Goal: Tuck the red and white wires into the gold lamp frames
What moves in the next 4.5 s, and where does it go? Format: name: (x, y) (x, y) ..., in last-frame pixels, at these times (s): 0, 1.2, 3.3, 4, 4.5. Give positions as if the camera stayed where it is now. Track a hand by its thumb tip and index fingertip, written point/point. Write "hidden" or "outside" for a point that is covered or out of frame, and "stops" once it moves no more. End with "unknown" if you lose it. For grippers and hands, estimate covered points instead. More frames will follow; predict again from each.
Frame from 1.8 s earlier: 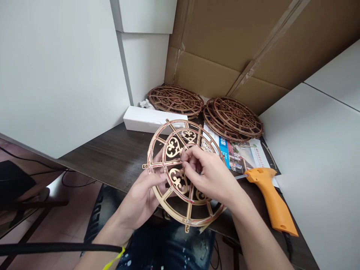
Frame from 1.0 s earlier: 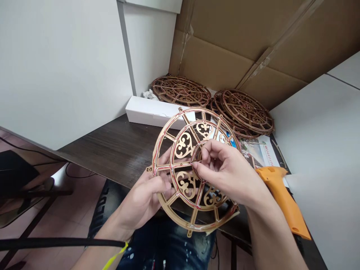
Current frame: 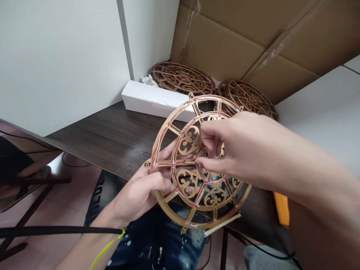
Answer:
round gold lamp frame with wires: (207, 157) (206, 163) (208, 164) (214, 159) (209, 150)
left hand: (176, 183)/(181, 137) (177, 181)/(183, 136) (177, 182)/(186, 137) (178, 176)/(182, 140) (168, 169)/(172, 135)
right hand: (203, 161)/(216, 154) (203, 159)/(211, 150) (195, 161)/(210, 149) (222, 145)/(229, 142) (257, 168)/(259, 163)

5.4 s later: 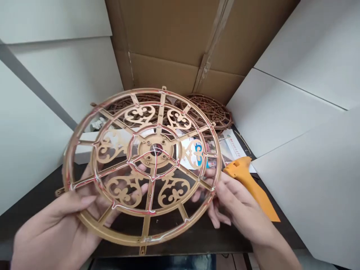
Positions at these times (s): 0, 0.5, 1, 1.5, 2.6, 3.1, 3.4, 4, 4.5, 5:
round gold lamp frame with wires: (154, 150) (233, 103) (215, 100) (232, 84) (250, 52) (253, 57) (251, 59) (246, 66) (248, 69) (273, 48)
round gold lamp frame with wires: (207, 111) (207, 111) (207, 111) (207, 111) (210, 109) (209, 111) (207, 114) (205, 115) (207, 114) (213, 94)
left hand: (93, 198)/(101, 160) (113, 167)/(127, 162) (163, 164)/(175, 162) (192, 111)/(189, 111) (195, 98)/(195, 103) (191, 106)/(188, 108) (186, 107)/(182, 108) (185, 109)/(180, 107) (189, 99)/(183, 95) (187, 70)/(188, 74)
right hand: (214, 182)/(199, 176) (246, 118)/(248, 120) (245, 105)/(241, 108) (260, 99)/(264, 100) (282, 76)/(296, 76) (279, 75)/(295, 77) (283, 76)/(294, 76) (276, 78)/(285, 78) (276, 77)/(284, 78) (310, 67)/(322, 64)

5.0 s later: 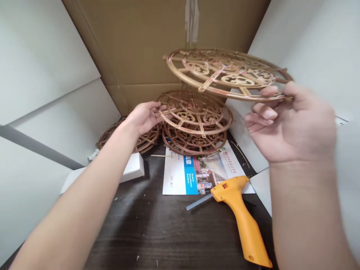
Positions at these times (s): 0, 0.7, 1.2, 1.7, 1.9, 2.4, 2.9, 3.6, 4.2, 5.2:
round gold lamp frame with wires: (229, 73) (211, 114) (205, 128) hidden hidden hidden hidden (142, 145) stops
round gold lamp frame with wires: (195, 113) (99, 165) (117, 160) (123, 159) (145, 151) (137, 160) (139, 158) (139, 183) (141, 188) (145, 197)
left hand: (162, 98)/(165, 100) (54, 200)/(55, 187) (85, 195)/(83, 185) (96, 194)/(88, 186) (99, 189)/(93, 180) (80, 155)/(102, 152) (102, 188)/(105, 172) (116, 198)/(127, 179) (116, 201)/(128, 183) (119, 207)/(133, 187)

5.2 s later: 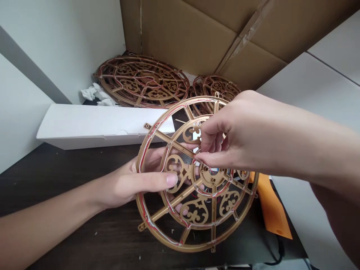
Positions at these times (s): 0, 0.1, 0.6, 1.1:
round gold lamp frame with wires: (211, 169) (212, 168) (216, 171) (216, 177)
left hand: (179, 177)/(205, 152) (179, 175)/(204, 151) (169, 171)/(202, 150) (169, 177)/(203, 158)
right hand: (203, 153)/(212, 156) (203, 153)/(211, 156) (207, 152)/(208, 156) (203, 157)/(209, 163)

